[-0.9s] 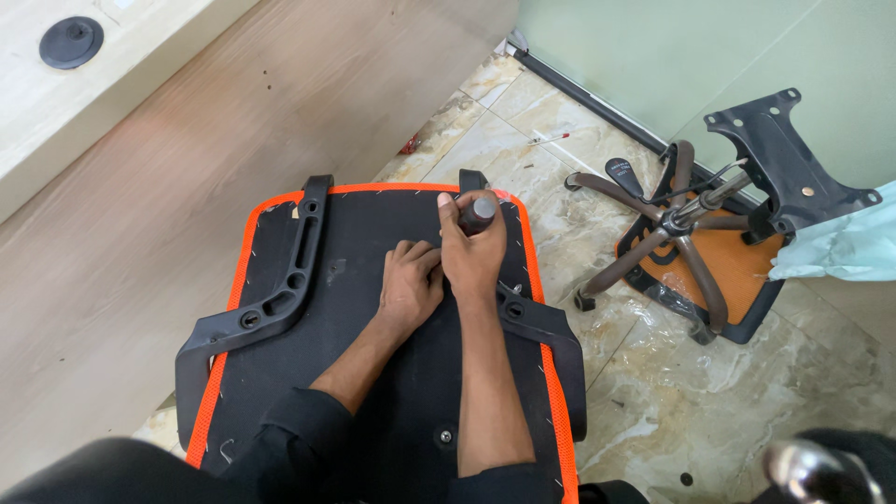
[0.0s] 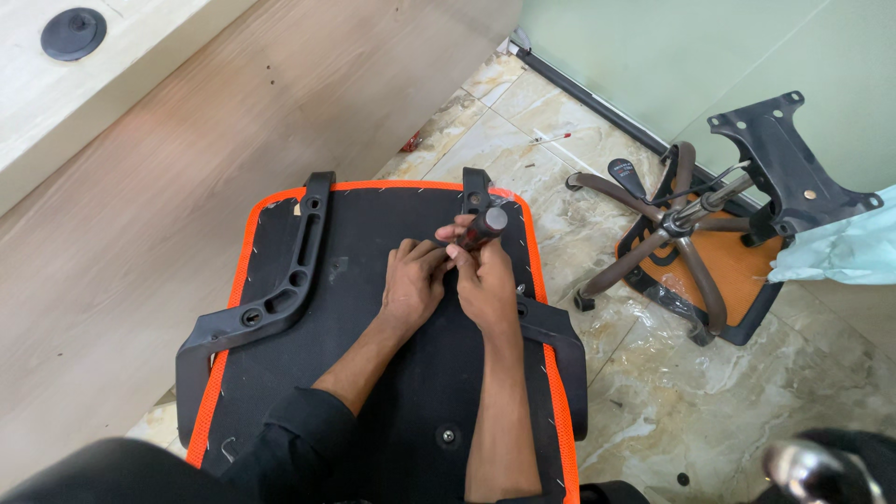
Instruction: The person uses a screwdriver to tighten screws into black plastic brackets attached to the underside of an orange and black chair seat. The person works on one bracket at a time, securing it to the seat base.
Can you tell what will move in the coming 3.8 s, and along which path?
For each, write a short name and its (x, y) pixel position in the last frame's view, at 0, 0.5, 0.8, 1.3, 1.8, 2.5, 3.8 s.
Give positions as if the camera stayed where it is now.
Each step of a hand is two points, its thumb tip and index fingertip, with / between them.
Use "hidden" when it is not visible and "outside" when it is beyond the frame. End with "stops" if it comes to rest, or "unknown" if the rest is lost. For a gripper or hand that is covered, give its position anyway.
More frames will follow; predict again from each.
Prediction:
red and black screwdriver: (477, 232) (478, 220) (478, 217) (465, 224) (456, 226) (448, 223) (432, 245)
black plastic armrest bracket: (290, 295) (290, 295) (290, 295) (290, 295) (290, 295) (290, 295) (310, 291)
left hand: (445, 264)/(451, 256) (442, 269)/(450, 254) (443, 266)/(450, 256) (449, 269)/(447, 259) (448, 267)/(449, 256) (449, 272)/(448, 260) (347, 272)/(348, 253)
right hand: (453, 247)/(456, 219) (450, 233)/(467, 219) (457, 241)/(468, 215) (439, 219)/(443, 232) (432, 224)/(440, 232) (439, 238)/(443, 223) (405, 248)/(419, 232)

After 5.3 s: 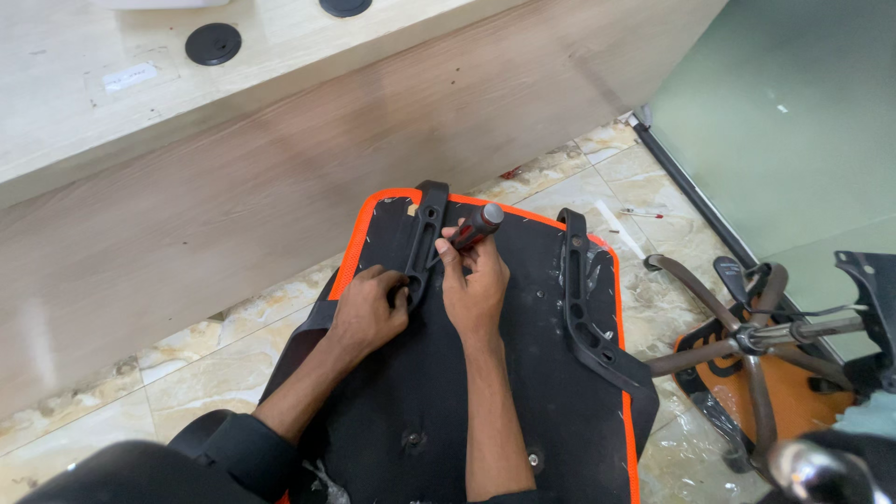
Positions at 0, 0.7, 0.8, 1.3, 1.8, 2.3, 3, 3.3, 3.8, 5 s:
red and black screwdriver: (466, 235) (463, 240) (466, 241) (463, 242) (503, 252) (518, 235) (494, 256) (464, 254) (459, 252) (461, 262)
black plastic armrest bracket: (399, 297) (404, 288) (406, 284) (407, 282) (411, 283) (419, 282) (416, 278) (412, 278) stops
left hand: (403, 292)/(404, 280) (394, 288)/(419, 260) (391, 288)/(420, 264) (405, 281)/(420, 266) (443, 240)/(456, 220) (446, 238)/(462, 220) (425, 287)/(436, 270) (426, 277)/(431, 264) (424, 279)/(423, 268) (427, 271)/(421, 262)
right hand: (441, 241)/(456, 224) (437, 242)/(454, 227) (440, 242)/(455, 230) (438, 246)/(452, 234) (471, 249)/(490, 239) (495, 231)/(514, 221) (460, 256)/(481, 244) (438, 253)/(458, 242) (436, 256)/(459, 235) (431, 253)/(463, 249)

